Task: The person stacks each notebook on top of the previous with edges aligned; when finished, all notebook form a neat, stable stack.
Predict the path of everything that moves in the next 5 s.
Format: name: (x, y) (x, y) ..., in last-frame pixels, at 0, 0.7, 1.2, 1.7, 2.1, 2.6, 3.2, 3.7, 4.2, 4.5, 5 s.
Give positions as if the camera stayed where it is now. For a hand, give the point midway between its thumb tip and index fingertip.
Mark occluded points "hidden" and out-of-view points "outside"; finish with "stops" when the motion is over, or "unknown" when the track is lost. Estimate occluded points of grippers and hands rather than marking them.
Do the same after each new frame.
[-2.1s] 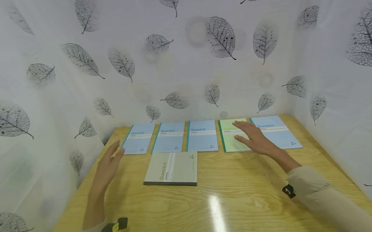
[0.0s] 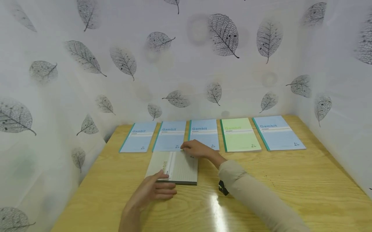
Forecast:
grey notebook with dark spine: (173, 167) (172, 167) (171, 169) (170, 170) (171, 171) (170, 168) (159, 158) (156, 152) (152, 150) (156, 144) (165, 135)
left hand: (166, 174) (168, 175) (164, 177) (161, 178) (161, 179) (157, 178) (148, 166) (139, 162) (134, 160) (140, 154) (149, 144)
right hand: (182, 149) (180, 148) (178, 153) (177, 154) (180, 156) (178, 154) (173, 151) (169, 148) (165, 143) (167, 139) (176, 133)

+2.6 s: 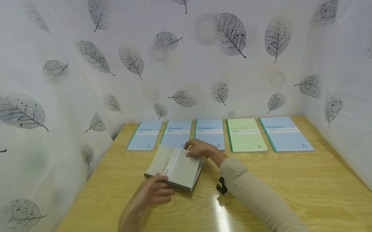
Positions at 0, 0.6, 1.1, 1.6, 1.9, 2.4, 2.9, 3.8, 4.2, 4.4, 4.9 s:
grey notebook with dark spine: (176, 166) (165, 156) (162, 150) (158, 148) (163, 142) (171, 134) (181, 126) (204, 122) (209, 128) (210, 129) (211, 131)
left hand: (163, 176) (154, 164) (146, 160) (140, 157) (147, 152) (155, 143) (166, 133) (189, 129) (195, 134) (196, 134) (197, 137)
right hand: (184, 153) (179, 150) (175, 147) (171, 142) (173, 138) (182, 132) (194, 128) (216, 126) (221, 131) (222, 131) (222, 134)

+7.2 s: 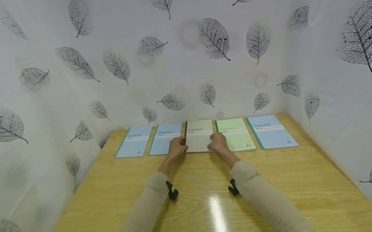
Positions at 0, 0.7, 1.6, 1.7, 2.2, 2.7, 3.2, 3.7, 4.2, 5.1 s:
light blue notebook: (166, 137) (166, 137) (166, 137) (166, 137) (166, 137) (166, 139) (165, 138) (163, 138) (161, 135) (169, 129)
left hand: (186, 143) (177, 136) (149, 141) (148, 142) (150, 142) (150, 141) (151, 140) (150, 138) (147, 136) (154, 133)
right hand: (210, 143) (203, 135) (175, 139) (173, 139) (170, 140) (170, 143) (169, 143) (171, 143) (171, 141) (180, 134)

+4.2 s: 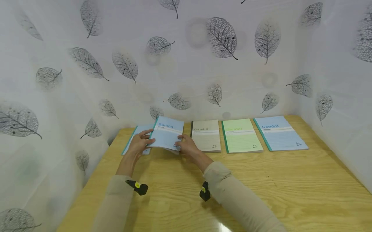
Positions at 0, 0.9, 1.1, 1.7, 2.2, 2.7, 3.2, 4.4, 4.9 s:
light blue notebook: (166, 133) (174, 128) (178, 127) (192, 126) (200, 128) (205, 131) (205, 134) stops
left hand: (153, 135) (160, 132) (164, 132) (179, 132) (188, 134) (193, 137) (193, 139) stops
right hand: (176, 140) (186, 133) (190, 132) (204, 130) (213, 132) (218, 135) (217, 136) stops

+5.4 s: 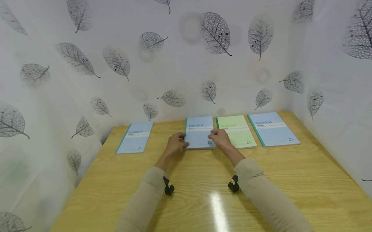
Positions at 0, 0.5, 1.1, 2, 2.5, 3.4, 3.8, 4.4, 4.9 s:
light blue notebook: (135, 137) (135, 137) (135, 137) (135, 137) (136, 137) (142, 140) (143, 141) (143, 140) (147, 137)
left hand: (187, 139) (185, 139) (164, 137) (124, 145) (119, 146) (129, 148) (130, 148) (130, 145) (133, 141)
right hand: (210, 133) (209, 131) (188, 134) (166, 145) (158, 147) (156, 145) (157, 145) (157, 145) (161, 141)

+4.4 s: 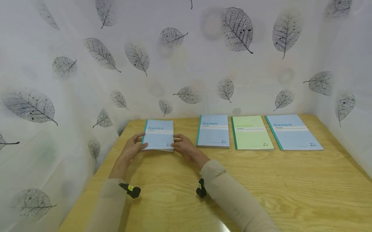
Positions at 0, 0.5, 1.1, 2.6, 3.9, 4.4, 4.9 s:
light blue notebook: (158, 135) (163, 132) (169, 129) (205, 124) (214, 128) stops
left hand: (146, 139) (149, 136) (156, 133) (192, 130) (202, 134) stops
right hand: (171, 140) (175, 137) (181, 135) (217, 130) (227, 132) (226, 133) (228, 135)

